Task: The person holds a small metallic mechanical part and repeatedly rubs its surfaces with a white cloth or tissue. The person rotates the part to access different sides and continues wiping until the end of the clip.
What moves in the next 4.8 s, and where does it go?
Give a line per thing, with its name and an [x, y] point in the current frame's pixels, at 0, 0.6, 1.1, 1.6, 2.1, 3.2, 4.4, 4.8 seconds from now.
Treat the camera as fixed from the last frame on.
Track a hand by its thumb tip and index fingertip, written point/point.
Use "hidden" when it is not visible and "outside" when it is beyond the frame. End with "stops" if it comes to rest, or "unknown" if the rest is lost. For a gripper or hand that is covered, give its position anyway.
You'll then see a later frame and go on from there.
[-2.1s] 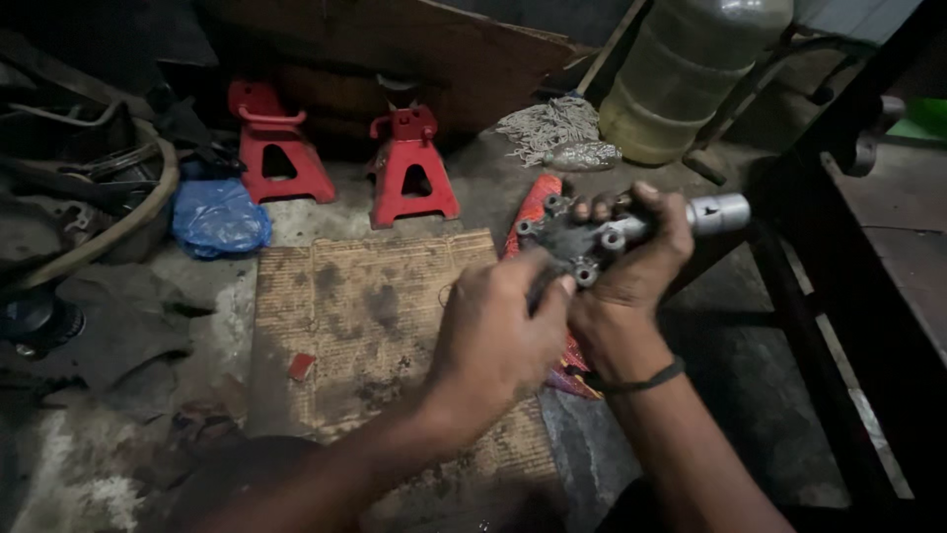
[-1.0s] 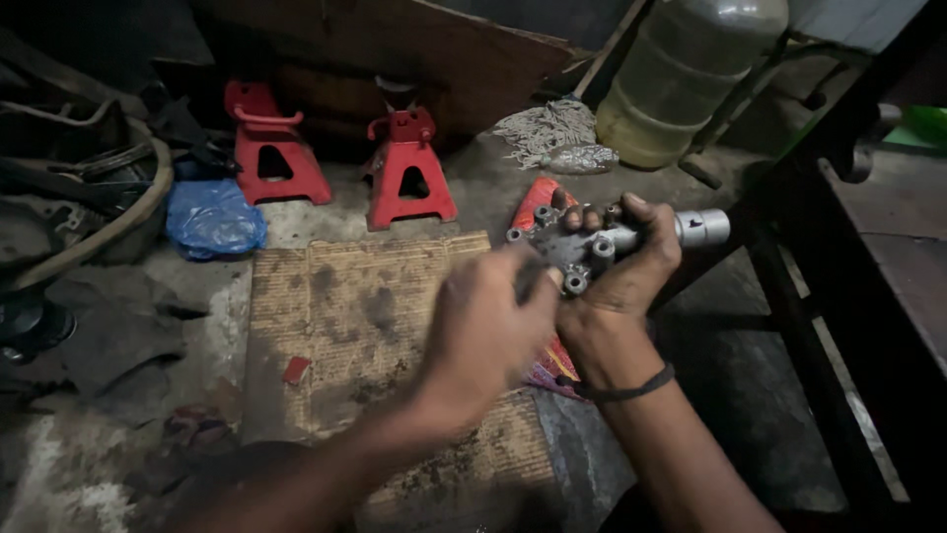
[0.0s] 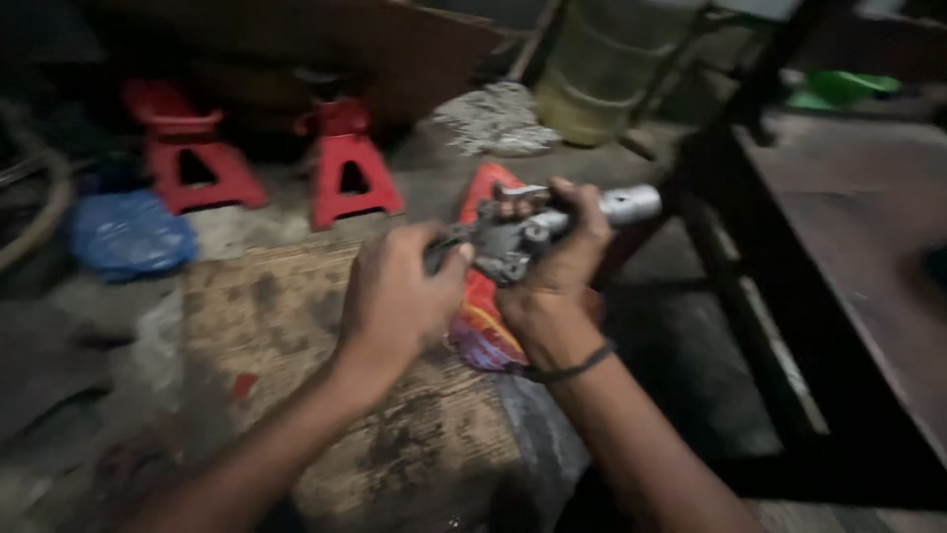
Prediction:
silver metal pipe housing with flange: [536, 231] [529, 238] [551, 222] [553, 222] [558, 223] [556, 250] [538, 282] [533, 292]
dark folded piece of sandpaper: [440, 252] [460, 272] [468, 248] [425, 239] [448, 255] hidden hidden [477, 321]
left hand: [472, 242]/[449, 229] [501, 260]/[483, 245] [499, 249]/[478, 244] [462, 246]/[450, 239] [490, 268]/[479, 271] [418, 251]/[408, 247] [495, 339]/[521, 323] [507, 339]/[507, 317]
right hand: [565, 182]/[559, 195] [565, 188]/[546, 204] [581, 180]/[567, 195] [589, 179]/[569, 190] [589, 178]/[571, 194] [588, 196]/[589, 215] [528, 216]/[511, 238] [514, 225]/[519, 253]

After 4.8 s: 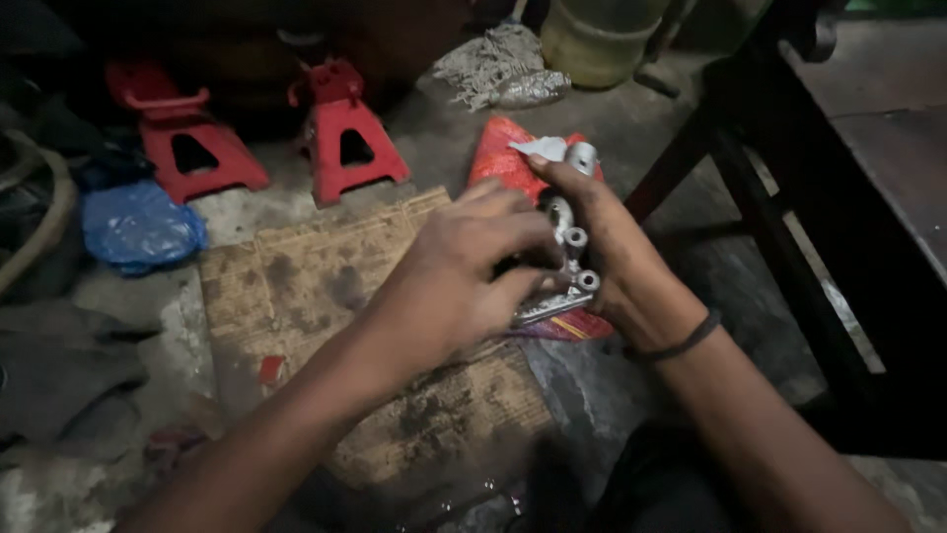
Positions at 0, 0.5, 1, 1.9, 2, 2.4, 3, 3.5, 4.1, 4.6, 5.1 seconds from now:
silver metal pipe housing with flange: [565, 234] [583, 244] [564, 241] [565, 230] [562, 236] [564, 231] [572, 227] [563, 240] [553, 246] [554, 243] [561, 238]
dark folded piece of sandpaper: [511, 266] [490, 260] [493, 259] [499, 257] [499, 257] [525, 269] [494, 238] [507, 271] hidden hidden hidden
left hand: [544, 283]/[543, 260] [522, 275]/[524, 267] [514, 291]/[532, 286] [545, 281]/[551, 263] [533, 274]/[533, 265] [515, 279]/[527, 273] [508, 246]/[498, 241] [516, 279]/[518, 258] [515, 253]/[535, 230] [512, 275]/[527, 250] [511, 282]/[532, 263]
right hand: [540, 162]/[547, 194] [578, 154]/[579, 190] [548, 166]/[545, 196] [546, 170]/[550, 197] [556, 163]/[555, 190] [556, 158]/[558, 183] [579, 155]/[577, 177] [570, 171]/[556, 183] [542, 173]/[535, 199] [549, 174]/[550, 206] [561, 177]/[553, 203]

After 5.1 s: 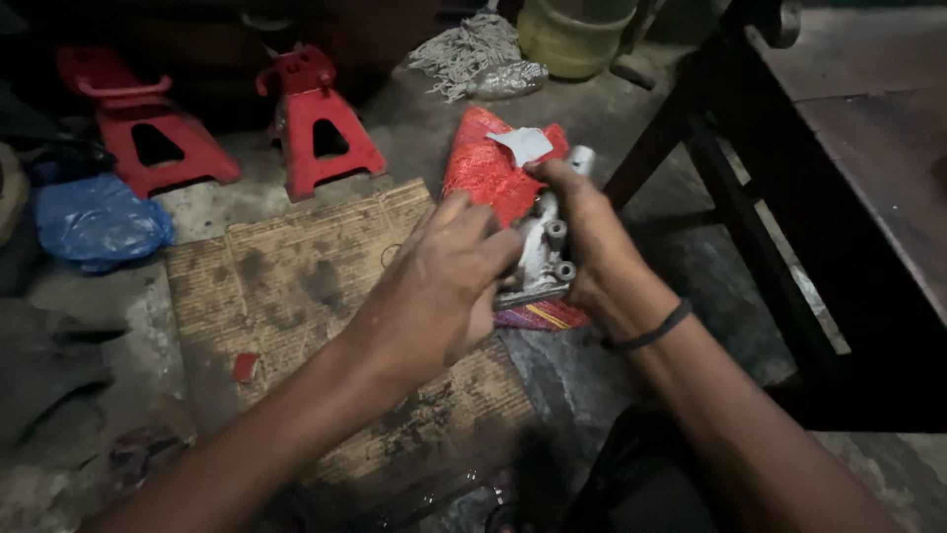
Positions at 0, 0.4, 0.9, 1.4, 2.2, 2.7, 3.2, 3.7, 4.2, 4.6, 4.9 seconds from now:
silver metal pipe housing with flange: [542, 234] [546, 232] [538, 234] [542, 224] [506, 255] [526, 244] [523, 258] [513, 265] [509, 255] [509, 264] [501, 264]
dark folded piece of sandpaper: hidden hidden hidden [391, 207] [375, 153] hidden hidden hidden [488, 255] [397, 233] [482, 266]
left hand: [490, 279]/[512, 259] [489, 288]/[502, 259] [489, 284]/[508, 262] [409, 216]/[395, 201] [380, 182]/[391, 162] [523, 293]/[524, 282] [440, 250]/[450, 250] [461, 296]/[472, 284] [482, 301]/[511, 280] [399, 241]/[402, 232] [477, 298]/[495, 278]
right hand: [541, 172]/[533, 199] [547, 159]/[546, 185] [528, 166]/[532, 197] [541, 134]/[543, 177] [507, 172]/[512, 213] [517, 163]/[512, 209] [525, 172]/[520, 207] [505, 178]/[507, 216] [497, 185]/[491, 222] [504, 177]/[498, 216] [483, 180]/[481, 222]

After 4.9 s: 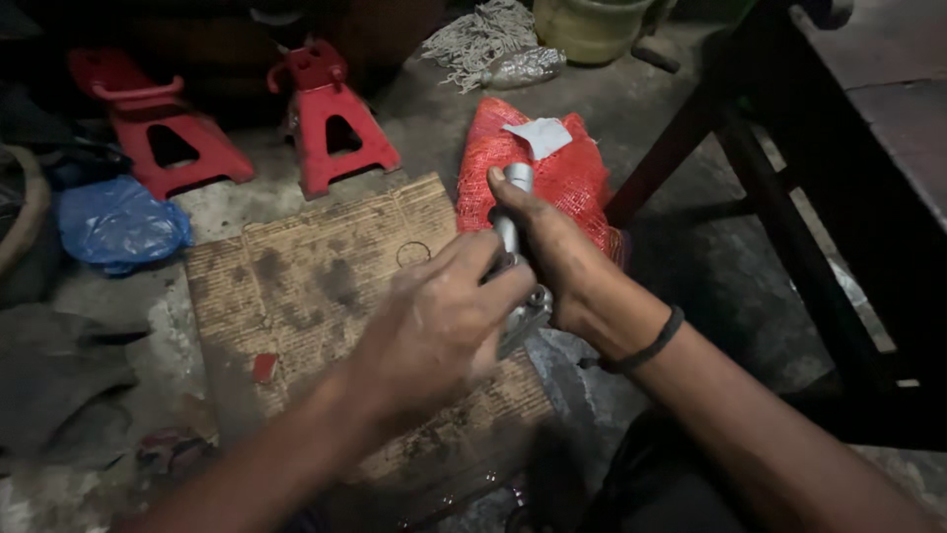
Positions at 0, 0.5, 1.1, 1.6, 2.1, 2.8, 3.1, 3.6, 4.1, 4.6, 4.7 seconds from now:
silver metal pipe housing with flange: [515, 264] [508, 263] [501, 249] [512, 226] [536, 232] [521, 218] [523, 219] [518, 226] [540, 210] [525, 234] [527, 235]
dark folded piece of sandpaper: [494, 269] [476, 297] [424, 265] [508, 338] [455, 262] [467, 234] [450, 231] [423, 226] [398, 222] [465, 248] [464, 248]
left hand: [490, 303]/[508, 282] [499, 305]/[491, 278] [427, 232]/[408, 237] [534, 345]/[516, 332] [462, 218]/[442, 231] [463, 222]/[445, 221] [481, 211]/[466, 202] [464, 201]/[457, 190] [389, 188]/[361, 186] [462, 249]/[450, 227] [446, 256]/[465, 241]
right hand: [494, 174]/[492, 220] [493, 172]/[493, 223] [500, 151]/[493, 209] [540, 121]/[502, 157] [604, 104]/[545, 163] [571, 111]/[546, 151] [565, 120]/[537, 165] [570, 114]/[535, 154] [617, 91]/[564, 140] [592, 118]/[545, 170] [597, 118]/[551, 169]

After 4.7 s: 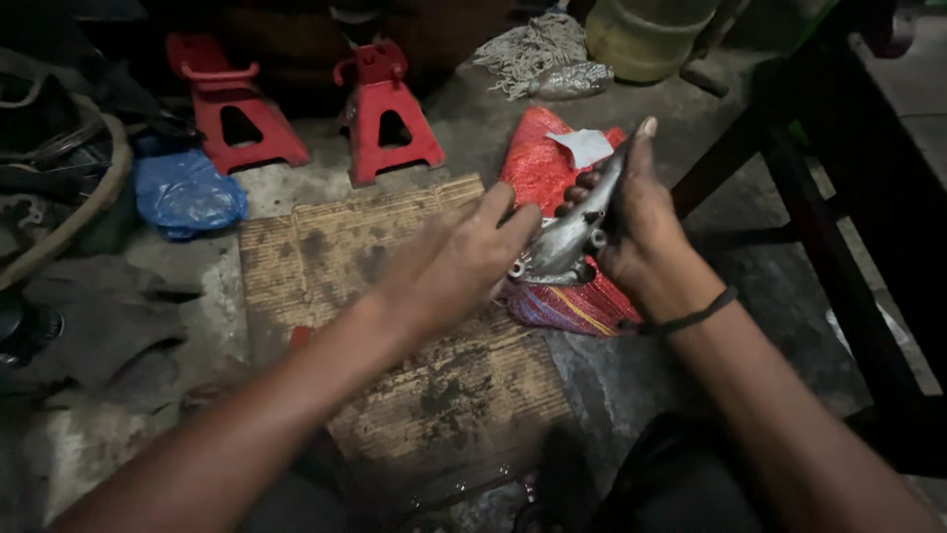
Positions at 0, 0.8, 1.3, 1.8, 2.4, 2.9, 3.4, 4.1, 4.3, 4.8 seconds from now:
silver metal pipe housing with flange: [576, 230] [602, 226] [584, 242] [602, 235] [604, 222] [604, 215] [623, 222] [604, 232] [602, 232] [628, 221]
dark folded piece of sandpaper: [523, 229] [512, 225] [526, 269] [484, 259] [539, 255] hidden hidden hidden hidden [528, 253]
left hand: [503, 238]/[522, 225] [519, 226]/[505, 212] [498, 276]/[542, 268] [467, 269]/[495, 247] [515, 273]/[544, 268] [494, 298]/[501, 294] [497, 292]/[521, 266] [503, 284]/[568, 262] [476, 301]/[514, 294] [511, 262]/[518, 234]
right hand: [657, 122]/[605, 169] [673, 122]/[633, 177] [639, 115]/[600, 174] [672, 106]/[624, 163] [686, 78]/[628, 149] [682, 71]/[631, 136] [700, 82]/[639, 146] [678, 95]/[638, 165] [673, 114]/[637, 164] [716, 100]/[660, 155]

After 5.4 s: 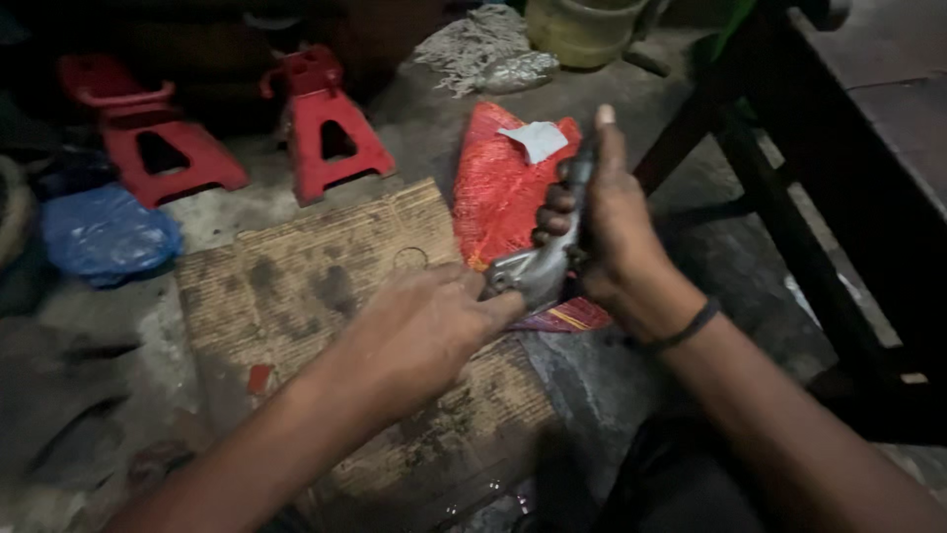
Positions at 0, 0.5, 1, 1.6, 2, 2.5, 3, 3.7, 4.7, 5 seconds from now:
silver metal pipe housing with flange: [555, 252] [609, 204] [615, 212] [611, 202] [592, 204] [583, 208] [572, 209] [559, 202] [460, 233] [448, 246]
dark folded piece of sandpaper: [488, 295] [449, 255] [533, 252] [514, 254] [494, 250] [460, 253] [481, 228] [462, 221] [410, 206] [404, 204]
left hand: [458, 343]/[491, 314] [451, 256]/[433, 248] [503, 267]/[518, 248] [508, 252]/[491, 250] [496, 241]/[484, 247] [462, 225]/[455, 233] [478, 215]/[465, 224] [455, 188]/[457, 209] [416, 172]/[402, 191] [421, 195]/[400, 209]
right hand: [612, 113]/[573, 181] [706, 86]/[638, 142] [731, 69]/[651, 143] [725, 74]/[655, 140] [689, 95]/[639, 155] [689, 108]/[629, 158] [663, 121]/[609, 164] [650, 113]/[597, 155] [432, 266]/[447, 238] [432, 281]/[455, 231]

